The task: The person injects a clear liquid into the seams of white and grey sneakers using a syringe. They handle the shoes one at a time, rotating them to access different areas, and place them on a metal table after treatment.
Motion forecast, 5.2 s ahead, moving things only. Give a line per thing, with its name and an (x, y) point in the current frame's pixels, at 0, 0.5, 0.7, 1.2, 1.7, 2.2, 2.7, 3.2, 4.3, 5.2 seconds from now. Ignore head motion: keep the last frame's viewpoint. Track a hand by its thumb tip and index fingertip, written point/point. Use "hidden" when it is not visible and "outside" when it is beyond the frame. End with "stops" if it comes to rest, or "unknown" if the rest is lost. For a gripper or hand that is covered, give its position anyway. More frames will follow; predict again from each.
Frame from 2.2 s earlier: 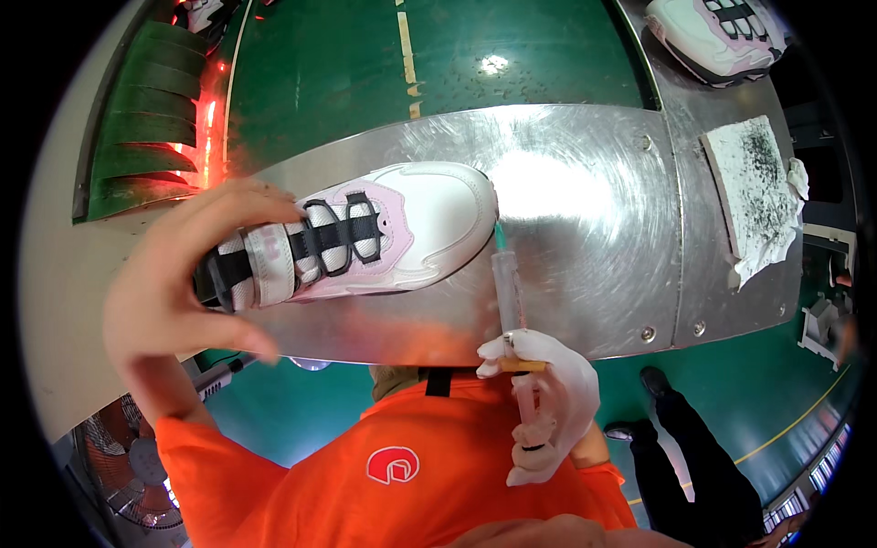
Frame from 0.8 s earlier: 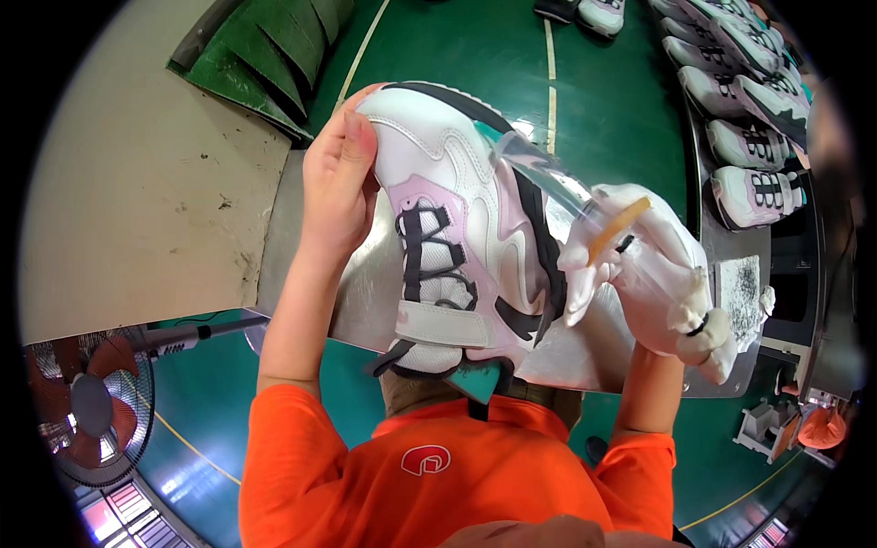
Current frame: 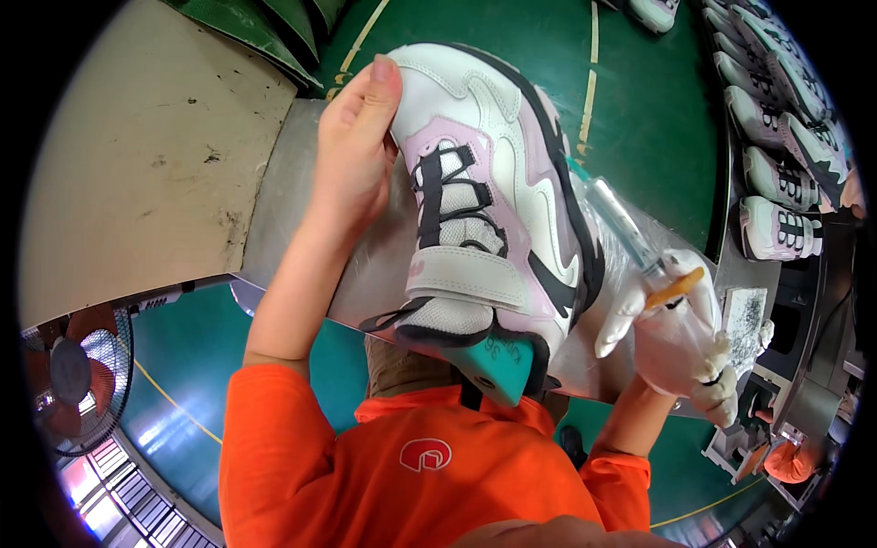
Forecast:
clear syringe with green tip: (637, 247) (745, 319) (768, 352) (805, 445) (806, 414) (683, 373) (697, 382) (710, 384) (697, 376) (704, 356)
white, grey and pink sneaker: (486, 219) (606, 340) (667, 444) (635, 522) (680, 496) (569, 119) outside outside outside outside
left hand: (384, 64)/(427, 68) (589, 248)/(603, 92) (681, 393)/(744, 279) (666, 482)/(715, 468) (698, 430)/(755, 403) outside outside outside outside (755, 254)/(729, 214)
right hand: (702, 355)/(665, 254) (699, 396)/(740, 317) (709, 430)/(764, 342) (748, 467)/(821, 429) (773, 389)/(819, 402) (656, 364)/(710, 365) (652, 367)/(709, 366) (690, 377)/(688, 381) (660, 361)/(716, 361) (677, 339)/(715, 344)

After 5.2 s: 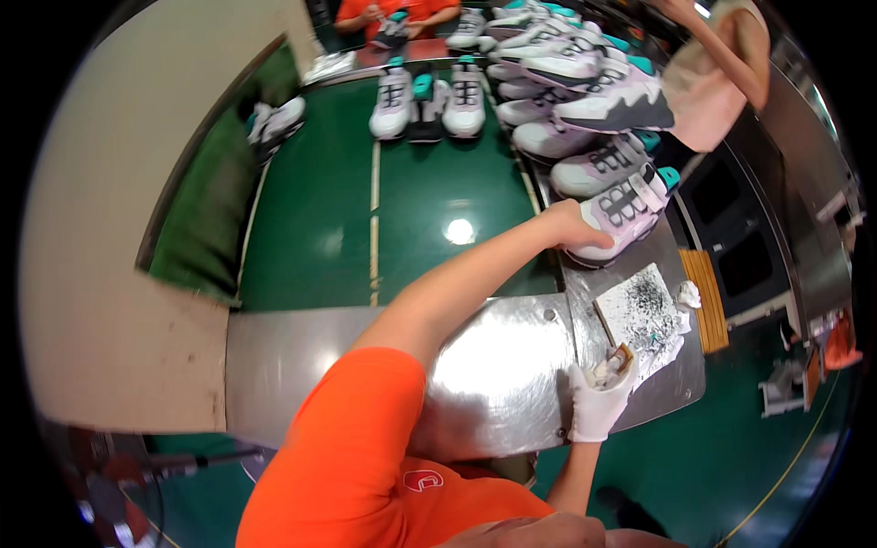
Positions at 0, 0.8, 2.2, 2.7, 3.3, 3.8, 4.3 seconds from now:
clear syringe with green tip: (612, 364) (616, 377) (563, 404) (518, 392) (517, 389) (519, 391) (527, 399)
white, grey and pink sneaker: (619, 216) (363, 358) (363, 408) (356, 388) (356, 387) (355, 386) (366, 388)
left hand: (607, 247)/(572, 235) (453, 459)/(483, 428) (341, 437)/(344, 424) (344, 425)/(342, 418) (344, 422)/(345, 411) (343, 425)/(342, 416) (341, 421)/(344, 409)
right hand: (570, 370)/(622, 347) (575, 385)/(619, 349) (626, 439)/(572, 382) (615, 409)/(520, 375) (607, 400)/(522, 374) (604, 417)/(520, 378) (620, 427)/(531, 384)

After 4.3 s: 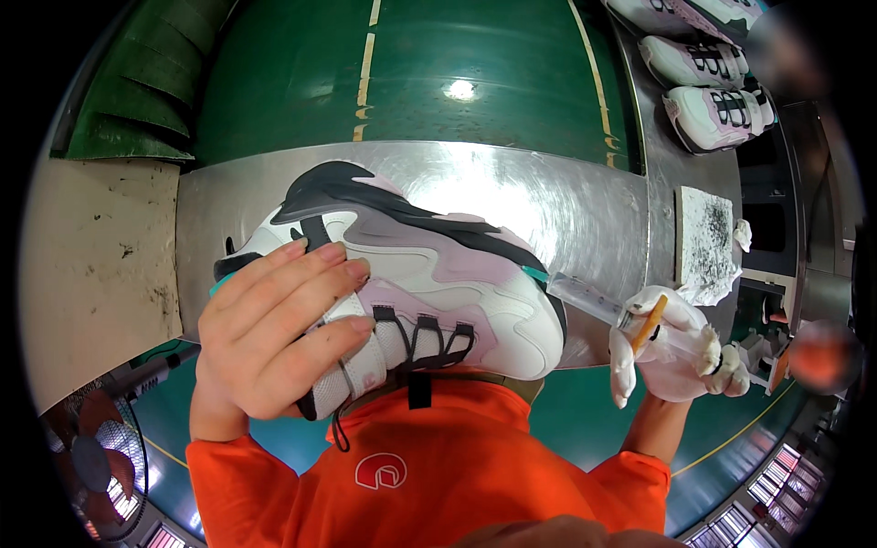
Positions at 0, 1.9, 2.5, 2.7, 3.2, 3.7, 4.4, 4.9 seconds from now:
clear syringe with green tip: (619, 316) (596, 377) (545, 338) (538, 332) (534, 339) (655, 382) (234, 212) (329, 177)
white, grey and pink sneaker: (400, 285) (461, 335) (456, 266) (460, 260) (453, 278) (453, 367) (270, 265) (286, 249)
left hand: (342, 334)/(350, 314) (406, 393)/(381, 379) (393, 319)/(356, 238) (397, 337)/(357, 228) (540, 254)/(533, 205) (581, 313)/(605, 218) (160, 182)/(194, 123) (173, 168)/(210, 123)
right hand: (727, 391)/(621, 294) (621, 474)/(583, 363) (527, 458)/(547, 356) (513, 458)/(535, 362) (509, 450)/(526, 359) (650, 483)/(663, 383) (437, 469)/(283, 155) (474, 286)/(361, 155)

